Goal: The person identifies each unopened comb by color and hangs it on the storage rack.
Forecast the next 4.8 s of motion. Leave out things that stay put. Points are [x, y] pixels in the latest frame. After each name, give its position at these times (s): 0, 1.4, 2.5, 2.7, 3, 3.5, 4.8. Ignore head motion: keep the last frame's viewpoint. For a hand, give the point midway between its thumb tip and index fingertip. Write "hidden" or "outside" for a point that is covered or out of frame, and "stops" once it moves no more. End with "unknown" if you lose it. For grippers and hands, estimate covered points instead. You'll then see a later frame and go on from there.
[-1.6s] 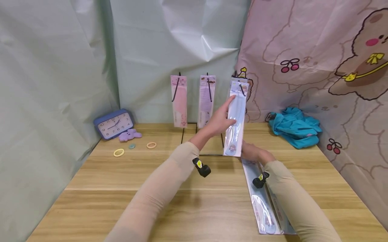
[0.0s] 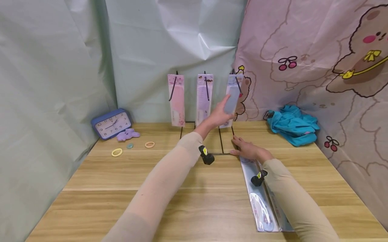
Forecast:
left hand: [226, 104] [236, 160] [197, 144] [193, 144] [190, 145] stops

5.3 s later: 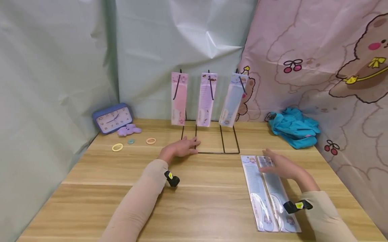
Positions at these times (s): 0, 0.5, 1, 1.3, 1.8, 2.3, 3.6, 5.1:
blue comb in clear packet: [276, 192] [278, 192] [298, 166] [280, 139] [251, 136] [247, 133] [235, 109] [234, 102]
right hand: [255, 160] [268, 175] [287, 147] [274, 133] [245, 133] [241, 130] [229, 110] [239, 138]

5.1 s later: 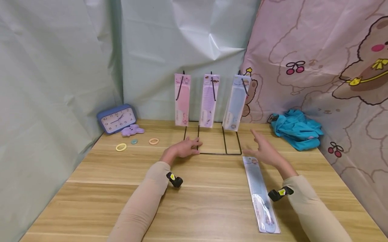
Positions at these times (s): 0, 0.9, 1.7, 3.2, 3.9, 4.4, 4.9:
blue comb in clear packet: [259, 193] [268, 191] [269, 149] [241, 130] [237, 112] [236, 110] [235, 109]
right hand: [241, 139] [255, 172] [267, 138] [240, 125] [236, 110] [235, 108] [233, 106]

